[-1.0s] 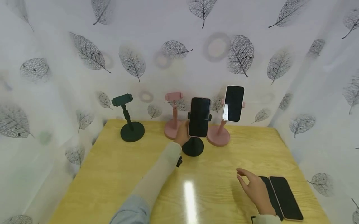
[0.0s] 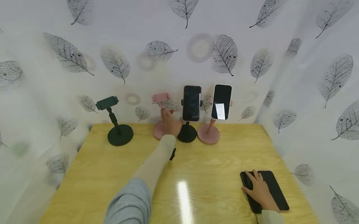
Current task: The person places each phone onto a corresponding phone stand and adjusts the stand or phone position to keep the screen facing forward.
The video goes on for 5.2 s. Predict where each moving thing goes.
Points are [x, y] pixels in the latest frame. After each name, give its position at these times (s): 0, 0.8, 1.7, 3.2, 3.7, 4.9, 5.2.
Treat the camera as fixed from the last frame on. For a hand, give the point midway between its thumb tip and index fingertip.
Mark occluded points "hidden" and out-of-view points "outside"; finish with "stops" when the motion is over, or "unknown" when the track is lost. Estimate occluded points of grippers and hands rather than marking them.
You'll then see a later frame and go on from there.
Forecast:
pink phone stand: [162, 119] [162, 129] [166, 148] [177, 158] [180, 160] stops
black phone: [252, 192] [252, 192] [247, 189] [240, 184] [239, 179] [243, 170] [243, 167]
left hand: [176, 112] [165, 122] [169, 139] [181, 152] [185, 154] stops
right hand: [243, 180] [240, 181] [245, 187] [240, 184] [239, 178] [245, 166] [245, 163]

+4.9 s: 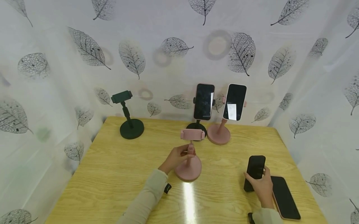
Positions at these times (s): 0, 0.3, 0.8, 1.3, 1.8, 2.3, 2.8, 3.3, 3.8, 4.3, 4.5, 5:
pink phone stand: [190, 158] [189, 158] [190, 158] [196, 167] [195, 177] [195, 179] [194, 178] [193, 178] [194, 179] [195, 178] stops
black phone: [254, 173] [255, 170] [249, 152] [222, 150] [205, 150] [202, 150] [203, 150] [203, 149] [201, 150] [205, 149] stops
left hand: [195, 153] [195, 153] [195, 154] [202, 162] [199, 162] [199, 163] [190, 147] [193, 146] [192, 151] [192, 151] [193, 150] [193, 146]
right hand: [255, 169] [256, 166] [246, 149] [219, 148] [202, 146] [199, 145] [198, 147] [199, 147] [199, 147] [201, 145] [202, 143] [205, 144]

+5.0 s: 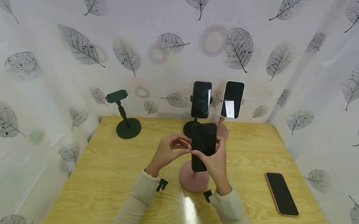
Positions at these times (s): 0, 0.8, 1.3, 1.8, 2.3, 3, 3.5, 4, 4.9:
pink phone stand: [194, 177] [194, 176] [193, 177] [194, 176] [183, 173] [169, 141] [170, 128] stops
black phone: [204, 147] [203, 147] [202, 147] [202, 148] [185, 144] [169, 113] [170, 100] stops
dark green phone stand: [125, 117] [125, 117] [125, 117] [125, 117] [125, 117] [125, 117] [125, 117] [125, 117] [128, 128]
left hand: [190, 146] [195, 144] [199, 159] [195, 166] [181, 164] [168, 133] [171, 116] [120, 116] [129, 122]
right hand: [202, 144] [202, 143] [205, 141] [209, 142] [233, 157] [266, 180] [271, 179] [270, 184] [271, 187]

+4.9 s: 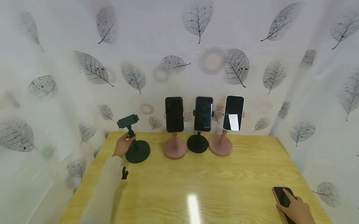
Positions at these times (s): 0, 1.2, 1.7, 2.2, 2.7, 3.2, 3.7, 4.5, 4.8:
dark green phone stand: [134, 141] [194, 173] stops
phone in pink case: [288, 207] [266, 195] [266, 195] [272, 182] [270, 182] [270, 181] [269, 181] [261, 177] [246, 168]
left hand: [135, 135] [197, 168] [197, 169] [197, 169] [194, 156] [202, 158] [203, 158] [199, 159] [200, 158]
right hand: [279, 201] [260, 186] [265, 192] [273, 179] [270, 178] [270, 178] [270, 178] [263, 175] [245, 164]

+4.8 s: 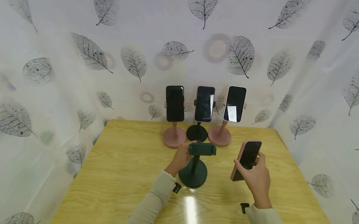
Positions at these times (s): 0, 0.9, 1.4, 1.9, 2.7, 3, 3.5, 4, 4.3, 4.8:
dark green phone stand: [195, 166] [189, 172] [188, 172] [188, 174] [190, 173] [190, 172] [192, 171] [190, 171] stops
phone in pink case: [247, 160] [204, 157] [203, 155] [203, 153] [204, 153] [207, 152] [208, 151] [206, 152] [205, 151] hidden
left hand: [200, 149] [199, 149] [199, 149] [193, 149] [193, 151] [194, 152] [195, 152] [193, 152] [192, 151] unknown
right hand: [246, 156] [200, 150] [200, 151] [200, 150] [201, 149] [203, 147] stops

